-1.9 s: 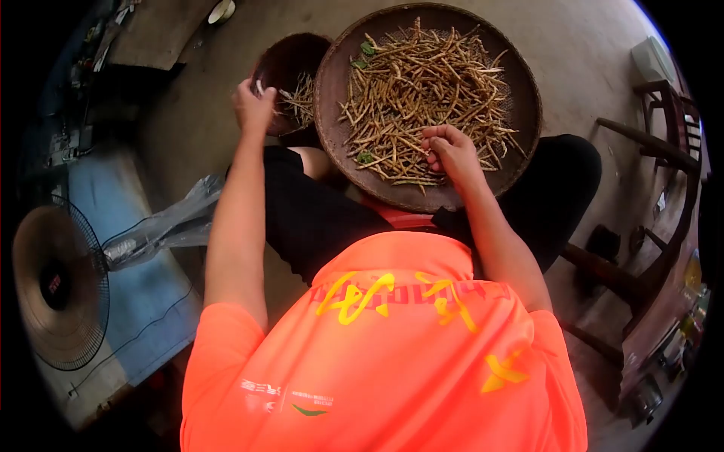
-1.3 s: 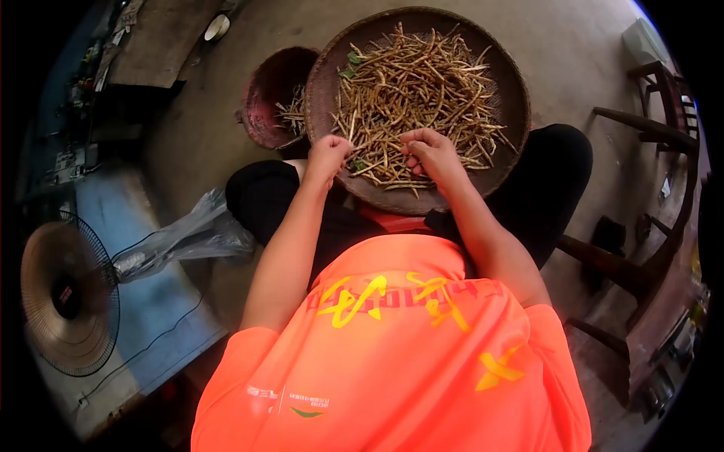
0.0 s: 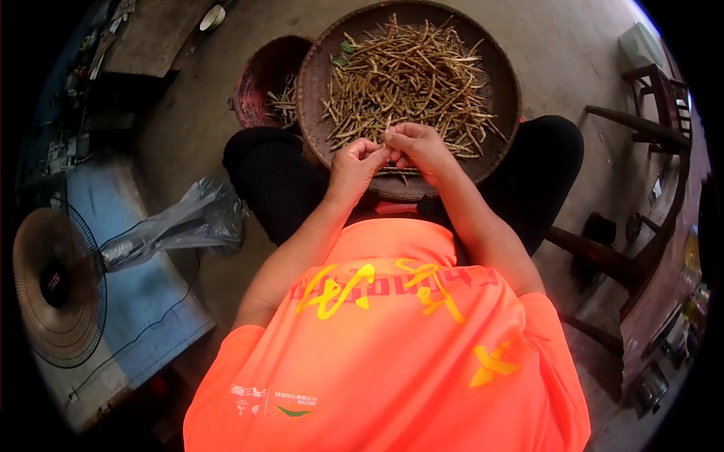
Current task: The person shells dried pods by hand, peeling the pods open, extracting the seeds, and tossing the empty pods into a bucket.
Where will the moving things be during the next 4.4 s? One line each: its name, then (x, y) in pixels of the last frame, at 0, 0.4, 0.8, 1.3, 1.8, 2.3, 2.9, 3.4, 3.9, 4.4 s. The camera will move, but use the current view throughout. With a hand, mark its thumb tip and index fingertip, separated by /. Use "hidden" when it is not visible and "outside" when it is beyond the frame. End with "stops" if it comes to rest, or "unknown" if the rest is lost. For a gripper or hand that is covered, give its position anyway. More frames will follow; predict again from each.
right hand: (386, 134)/(387, 139) (391, 135)/(388, 137) (390, 136)/(388, 141) (390, 139)/(389, 147) (391, 141)/(388, 147) (385, 139)/(387, 146) (386, 143)/(384, 146) (390, 141)/(386, 143) (398, 135)/(393, 139) (409, 133)/(404, 130)

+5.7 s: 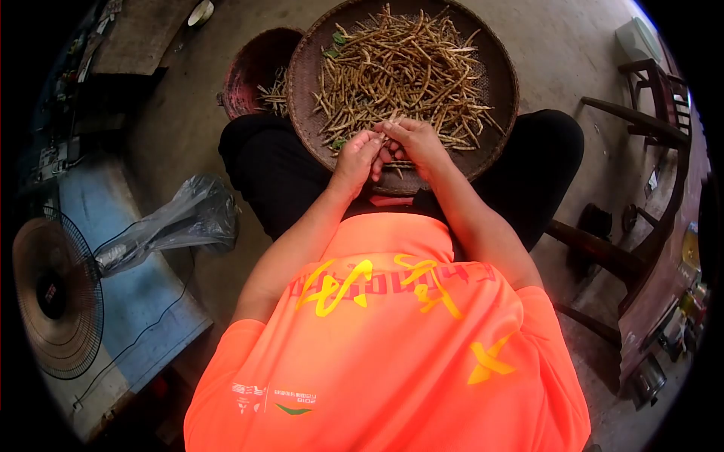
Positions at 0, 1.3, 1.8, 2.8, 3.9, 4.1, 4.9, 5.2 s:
dried bean pod: (384, 131) (388, 134) (384, 128) (376, 137) (390, 134) (390, 132) (242, 88) hidden
left hand: (379, 139)/(385, 143) (384, 145)/(389, 147) (376, 139)/(382, 143) (375, 149)/(381, 144) (374, 141)/(380, 129) (378, 139)/(384, 132) (259, 83)/(264, 83) (348, 130)/(344, 125)
right hand: (387, 125)/(379, 130) (391, 120)/(386, 121) (396, 117)/(388, 122) (380, 132)/(375, 134) (402, 112)/(393, 113) (399, 114)/(390, 115) (403, 117)/(397, 113) (404, 119)/(398, 116)

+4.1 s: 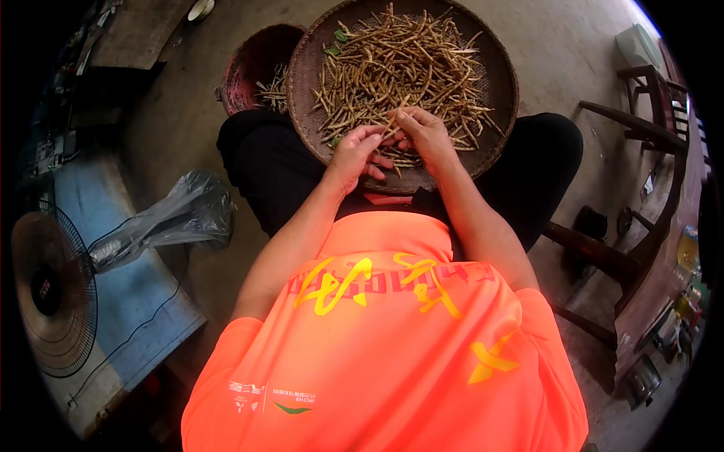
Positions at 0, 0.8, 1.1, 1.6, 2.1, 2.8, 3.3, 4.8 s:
dried bean pod: (390, 131) (242, 83) hidden hidden hidden hidden hidden hidden
dried bean pod: hidden hidden hidden (370, 124) (385, 110) (386, 114) (388, 118) (398, 125)
left hand: (378, 137)/(384, 130) (259, 79)/(264, 79) (348, 128)/(344, 123) (363, 147)/(356, 144) (385, 140)/(381, 137) (382, 138)/(382, 140) (379, 137)/(380, 140) (386, 141)/(385, 148)
right hand: (400, 113)/(391, 114) (404, 116)/(398, 112) (405, 119)/(399, 115) (388, 125)/(384, 127) (389, 126)/(386, 130) (386, 130)/(385, 137) (387, 133)/(387, 140) (397, 125)/(396, 132)

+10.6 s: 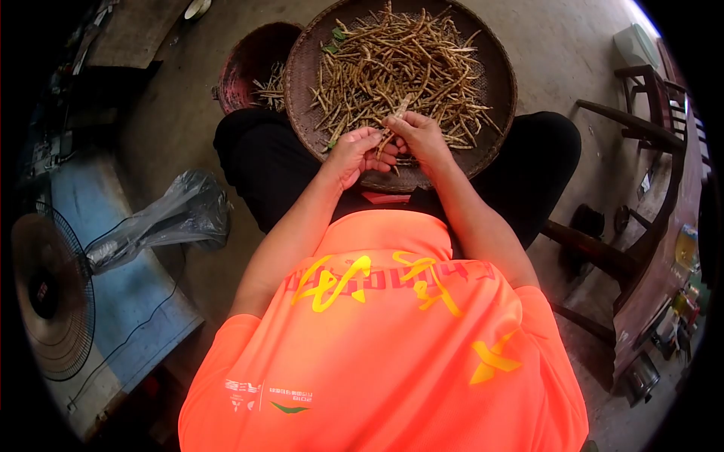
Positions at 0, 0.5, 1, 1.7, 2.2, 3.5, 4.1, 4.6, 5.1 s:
left hand: (379, 134)/(387, 139) (384, 134)/(388, 141) (389, 133)/(390, 139) (378, 140)/(388, 142) (378, 144)/(388, 134) (326, 97)/(328, 94) (366, 137)/(353, 130) (384, 136)/(378, 131) (383, 134)/(377, 134)
right hand: (390, 120)/(389, 126) (391, 117)/(385, 126) (389, 120)/(382, 128) (399, 113)/(392, 120) (410, 105)/(400, 111) (397, 135)/(400, 128) (403, 128)/(413, 124) (388, 124)/(387, 129) (388, 125)/(386, 127)

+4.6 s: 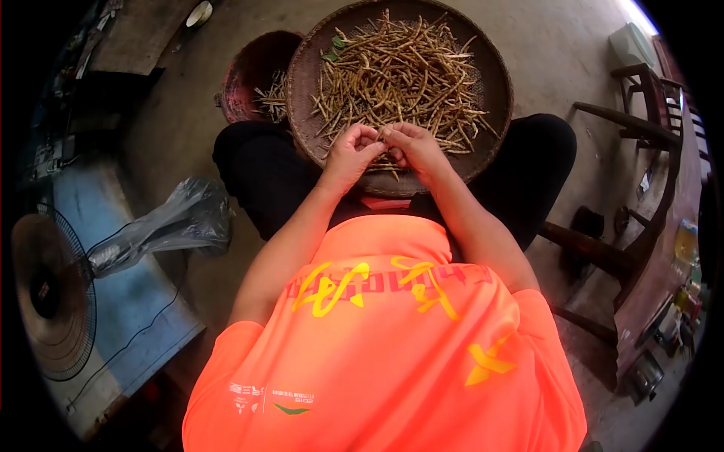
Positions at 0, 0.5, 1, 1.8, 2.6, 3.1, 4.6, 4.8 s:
right hand: (386, 129)/(385, 135) (387, 131)/(385, 133) (387, 135)/(388, 136) (390, 139)/(389, 143) (384, 140)/(383, 140) (396, 131)/(398, 125) (387, 136)/(387, 141) (387, 137)/(387, 142)

